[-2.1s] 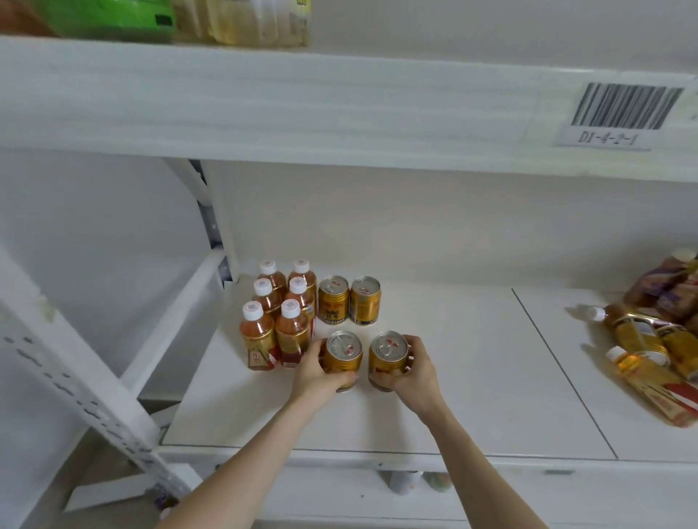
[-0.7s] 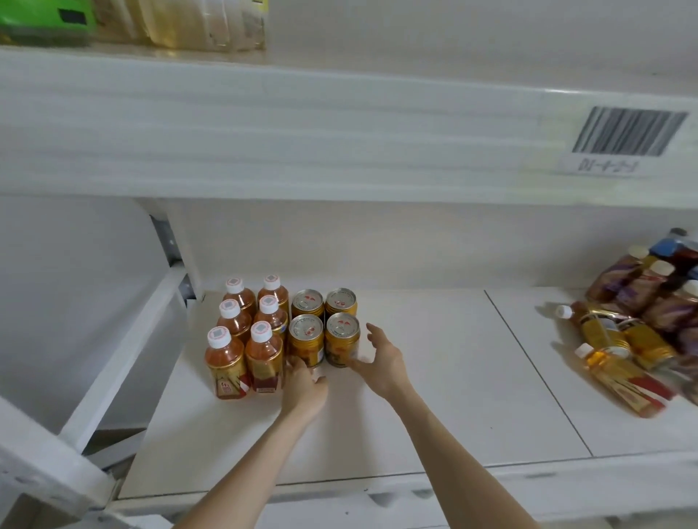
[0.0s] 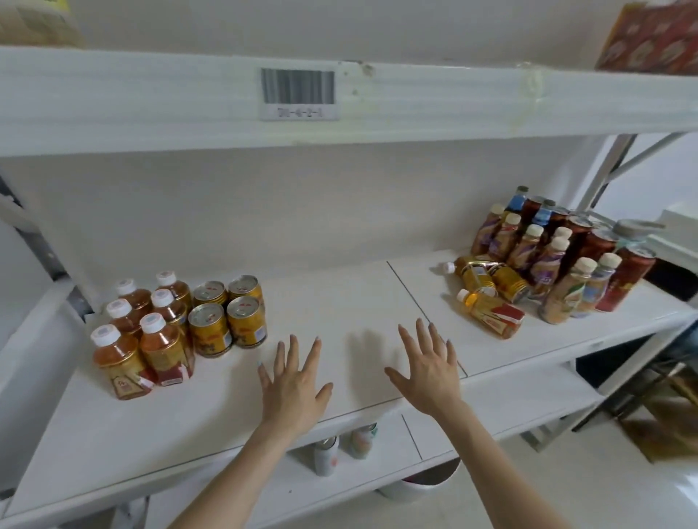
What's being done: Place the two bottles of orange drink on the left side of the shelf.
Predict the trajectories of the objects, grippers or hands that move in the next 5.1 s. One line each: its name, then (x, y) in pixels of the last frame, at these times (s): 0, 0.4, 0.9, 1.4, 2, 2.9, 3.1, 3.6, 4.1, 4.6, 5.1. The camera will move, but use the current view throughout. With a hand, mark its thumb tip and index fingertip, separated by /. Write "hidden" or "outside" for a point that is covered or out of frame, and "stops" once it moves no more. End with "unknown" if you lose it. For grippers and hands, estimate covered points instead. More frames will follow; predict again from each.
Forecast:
orange drink bottle with white cap: (474, 265) (474, 265) (474, 265) (474, 265) (472, 264) (445, 261) (432, 275) (435, 291) (461, 320) (464, 330) (441, 334)
orange drink bottle with white cap: (492, 313) (492, 313) (492, 313) (492, 313) (501, 310) (488, 315) (489, 316) (497, 308) (505, 320) (507, 321) (479, 326)
left hand: (331, 377)/(316, 332) (420, 366)/(398, 325) (462, 327)/(445, 291) (471, 285)/(448, 261) (454, 274)/(445, 257) (436, 254)/(430, 250) (427, 257)/(425, 252) (447, 304)/(429, 280) (469, 342)/(455, 309) (476, 352)/(454, 325) (457, 355)/(428, 326)
right hand: (386, 364)/(404, 321) (455, 355)/(465, 312) (500, 333)/(510, 297) (500, 331)/(498, 295) (518, 322)/(502, 296) (499, 323)/(493, 301) (502, 324)/(494, 303) (506, 327)/(504, 306) (507, 338)/(508, 312) (507, 336)/(507, 311) (479, 346)/(476, 315)

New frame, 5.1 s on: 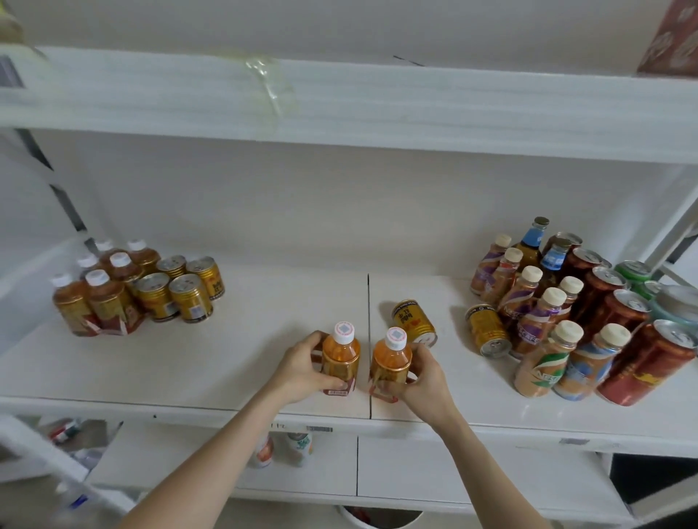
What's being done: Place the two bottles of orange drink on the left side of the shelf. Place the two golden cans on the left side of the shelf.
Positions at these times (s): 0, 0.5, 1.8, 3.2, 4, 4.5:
orange drink bottle with white cap: (340, 360) (263, 354) (86, 340) (86, 333) stops
orange drink bottle with white cap: (390, 365) (319, 362) (112, 343) (109, 315) stops
left hand: (345, 388)/(336, 348) (260, 381)/(257, 342) (52, 357)/(60, 317) (66, 374)/(29, 317) (212, 391)/(212, 343) (332, 382)/(328, 338)
right hand: (378, 387)/(395, 353) (304, 384)/(321, 350) (74, 361)/(105, 326) (113, 352)/(149, 317) (247, 387)/(277, 346) (363, 381)/(386, 341)

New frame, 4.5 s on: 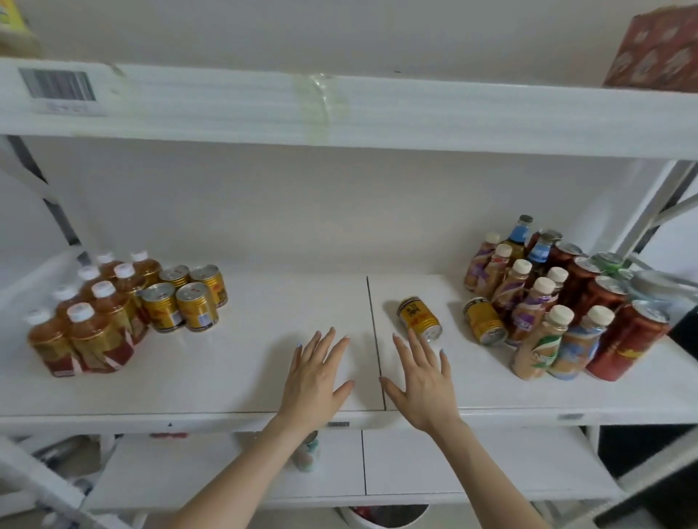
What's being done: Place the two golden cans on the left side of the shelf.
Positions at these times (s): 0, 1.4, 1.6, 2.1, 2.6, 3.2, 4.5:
golden can: (419, 319) (422, 330) (426, 345) (417, 351) (420, 348) (409, 371) (232, 366)
golden can: (484, 321) (465, 331) (462, 341) (465, 345) (469, 345) (460, 368) (299, 364)
left hand: (352, 376)/(345, 334) (429, 333)/(425, 315) (428, 336)/(428, 326) (415, 328)/(418, 336) (442, 368)/(419, 339) (430, 395)/(407, 357) (240, 391)/(228, 350)
right hand: (383, 372)/(399, 334) (475, 351)/(481, 329) (467, 357)/(478, 330) (464, 340)/(477, 309) (466, 354)/(482, 328) (456, 380)/(471, 351) (269, 381)/(297, 345)

